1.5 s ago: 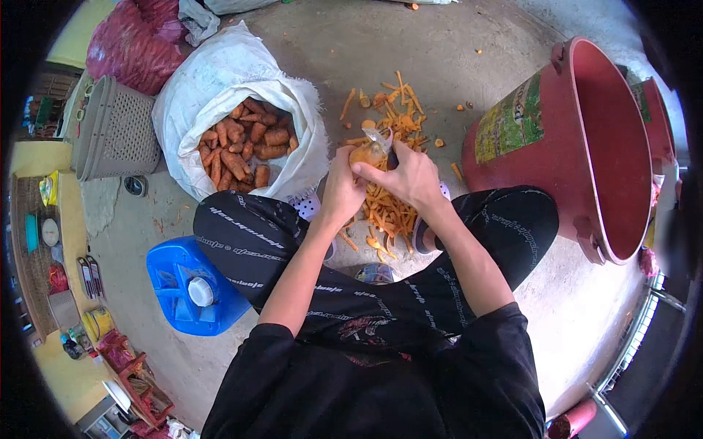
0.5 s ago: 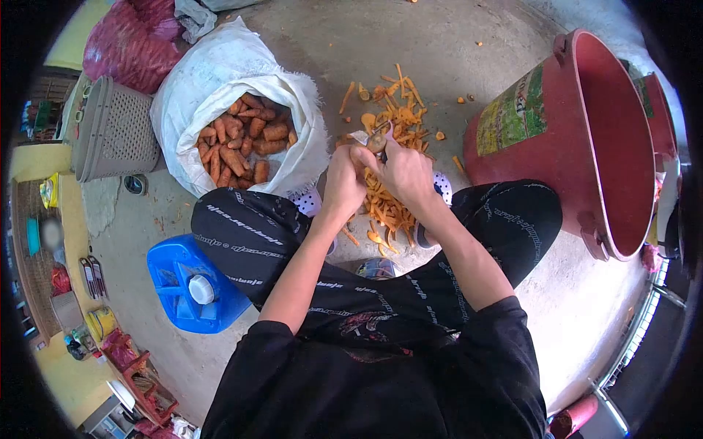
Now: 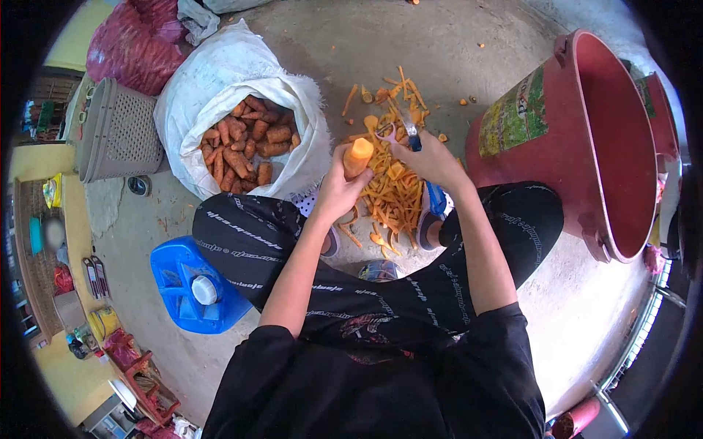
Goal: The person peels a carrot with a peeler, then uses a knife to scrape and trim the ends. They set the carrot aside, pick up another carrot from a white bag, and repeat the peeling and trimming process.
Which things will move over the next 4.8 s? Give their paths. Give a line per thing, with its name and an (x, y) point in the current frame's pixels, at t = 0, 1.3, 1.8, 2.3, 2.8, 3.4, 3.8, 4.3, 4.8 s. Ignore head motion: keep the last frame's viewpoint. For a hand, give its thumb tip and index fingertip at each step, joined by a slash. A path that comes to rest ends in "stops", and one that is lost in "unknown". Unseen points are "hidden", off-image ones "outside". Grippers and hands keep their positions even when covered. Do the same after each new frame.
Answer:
orange carrot: (356, 158) (363, 158) (361, 162) (368, 151) (356, 147) (366, 149) (352, 149) (356, 160) (358, 161)
blue-handled knife: (413, 137) (397, 129) (406, 133) (422, 129) (408, 130) (395, 135) (398, 133) (371, 170) (371, 170)
left hand: (371, 171)/(356, 148) (380, 180)/(368, 153) (370, 171)/(360, 150) (376, 176)/(360, 157) (368, 167)/(350, 157) (382, 173)/(370, 163) (364, 166)/(345, 155) (355, 179)/(344, 173) (355, 181)/(348, 176)
right hand: (390, 148)/(408, 146) (365, 172)/(395, 109) (375, 149)/(394, 118) (401, 120)/(410, 121) (399, 132)/(408, 138) (362, 159)/(405, 149) (392, 149)/(405, 138) (369, 176)/(383, 174) (372, 177)/(386, 177)

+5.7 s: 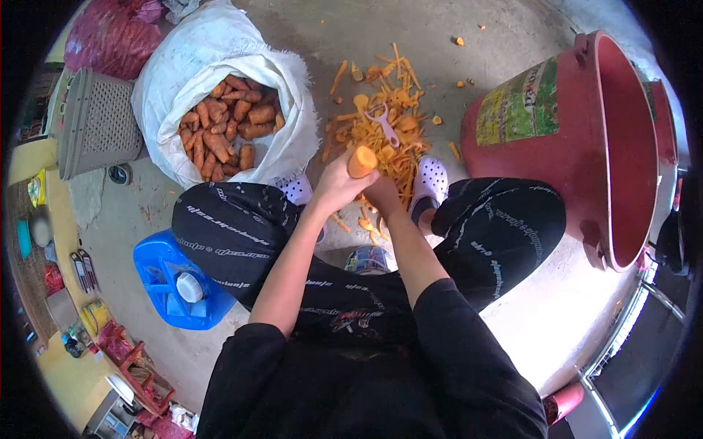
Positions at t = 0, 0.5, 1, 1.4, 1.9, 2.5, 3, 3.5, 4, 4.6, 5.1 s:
orange carrot: (361, 162) (355, 158) (349, 155) (358, 162) (363, 156) (344, 155) (351, 160) (347, 162) (355, 152) (354, 151) (361, 153)
blue-handled knife: hidden hidden (393, 133) (383, 149) (404, 155) (366, 165) (362, 173) (370, 169) (377, 165) (401, 129) (385, 143)
left hand: (379, 176)/(367, 160) (382, 166)/(369, 158) (370, 163)/(360, 151) (370, 173)/(367, 157) (373, 173)/(356, 150) (350, 172)/(340, 167) (356, 182)/(350, 182) (357, 179)/(341, 164) (366, 163)/(360, 160) (351, 156)/(354, 153) (363, 163)/(361, 155)
right hand: (362, 178)/(365, 177) (369, 176)/(380, 168) (363, 146)/(378, 137) (358, 173)/(370, 162) (402, 138)/(399, 147) (371, 178)/(377, 168) (377, 188)/(377, 177) (373, 179)/(374, 173) (378, 167)/(384, 168) (399, 139)/(409, 138) (360, 148)/(380, 146)

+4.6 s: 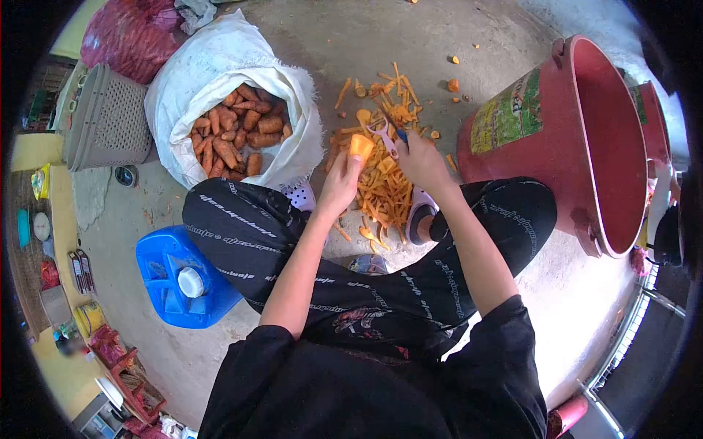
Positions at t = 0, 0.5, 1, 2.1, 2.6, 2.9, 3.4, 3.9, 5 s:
orange carrot: (358, 151) (364, 155) (363, 165) (350, 165) (356, 153) (355, 166) (343, 166) (351, 172) (346, 173)
blue-handled knife: (401, 134) (387, 145) (386, 145) (363, 170) (361, 172) (360, 174) (357, 177) hidden (365, 189)
left hand: (356, 155)/(358, 155) (366, 164)/(364, 158) (374, 175)/(368, 163) (356, 178)/(340, 173) (376, 161)/(364, 153) (376, 170)/(365, 165) (342, 177)/(331, 171) (374, 170)/(359, 165) (338, 158)/(349, 163)
right hand: (399, 142)/(408, 142) (364, 146)/(382, 149) (370, 159)/(382, 153) (371, 182)/(377, 179) (376, 194)/(382, 194) (376, 178)/(384, 165) (358, 187)/(372, 188) (369, 194)/(375, 193) (367, 196)/(377, 196)

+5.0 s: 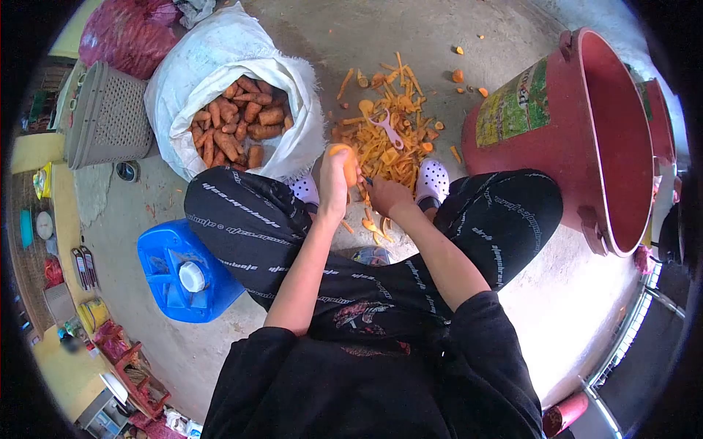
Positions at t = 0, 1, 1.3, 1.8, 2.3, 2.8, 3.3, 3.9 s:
orange carrot: (347, 165) (345, 172) (343, 168) (347, 152) (358, 155) (337, 161) stops
blue-handled knife: (368, 181) (369, 181) (369, 181) (369, 180) (379, 164) (391, 144) (356, 171) (357, 168)
left hand: (339, 149)/(351, 154) (332, 149)/(351, 164) (324, 148)/(349, 161) (360, 151)/(361, 145) (373, 159)/(367, 145) (321, 143)/(327, 147) (316, 149)/(340, 143) (315, 146)/(342, 140)
right hand: (369, 187)/(379, 188) (370, 188)/(379, 188) (368, 188)/(379, 189) (368, 188)/(379, 188) (373, 189)/(380, 188) (386, 150)/(390, 153) (332, 183)/(359, 159) (333, 182)/(364, 165)

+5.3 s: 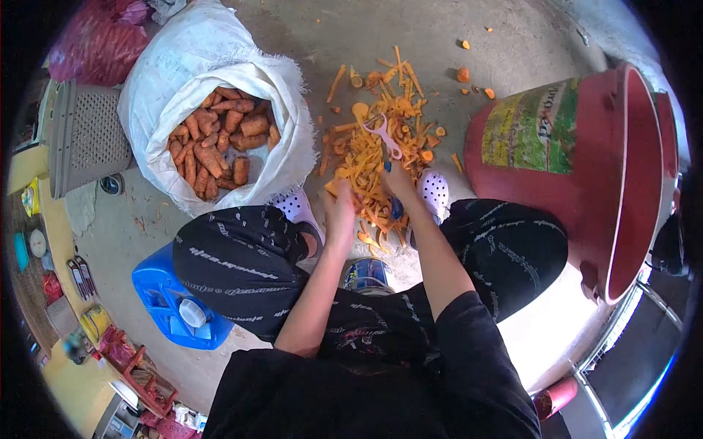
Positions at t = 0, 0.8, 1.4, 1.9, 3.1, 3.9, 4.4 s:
orange carrot: (336, 187) (359, 172) (361, 193) (361, 215) (371, 217) (362, 221) (380, 220)
blue-handled knife: (390, 176) (399, 201) (415, 248) stops
pink Y-shaped peeler: (384, 135) (380, 128) (411, 131) (393, 231) (424, 139) (387, 230) (411, 159)
left hand: (348, 180)/(347, 180) (373, 175)/(361, 166) (343, 187)/(359, 182) (349, 196)/(363, 193) (352, 204)/(379, 203) (340, 203)/(367, 202) (360, 207)/(379, 206)
right hand: (378, 173)/(386, 172) (385, 147)/(392, 141) (412, 117)/(412, 122) (407, 162)/(393, 177) (410, 114)/(418, 124) (398, 160)/(391, 179) (424, 110)/(417, 127)

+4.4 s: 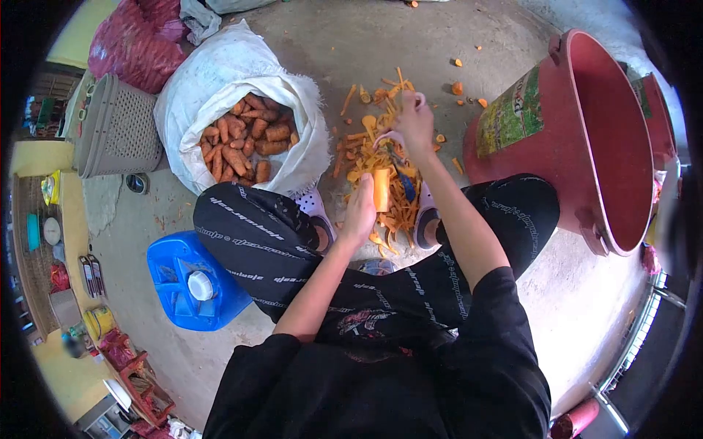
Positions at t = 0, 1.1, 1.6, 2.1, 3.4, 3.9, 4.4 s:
orange carrot: (381, 190) (374, 191) (363, 182) (363, 183) (369, 191) (371, 186) (364, 182)
pink Y-shaped peeler: (400, 125) (384, 143) (396, 117) (378, 161) (389, 141) (402, 112) (378, 164)
left hand: (363, 175)/(380, 180) (358, 175)/(375, 174) (352, 163)/(367, 163) (352, 166)/(366, 167) (355, 173)/(370, 171) (359, 169)/(375, 170) (350, 167)/(363, 176)
right hand: (408, 92)/(405, 105) (386, 102)/(384, 120) (385, 94)/(390, 104) (379, 114)/(377, 134) (390, 98)/(388, 116) (386, 93)/(394, 102) (383, 115)/(380, 136)

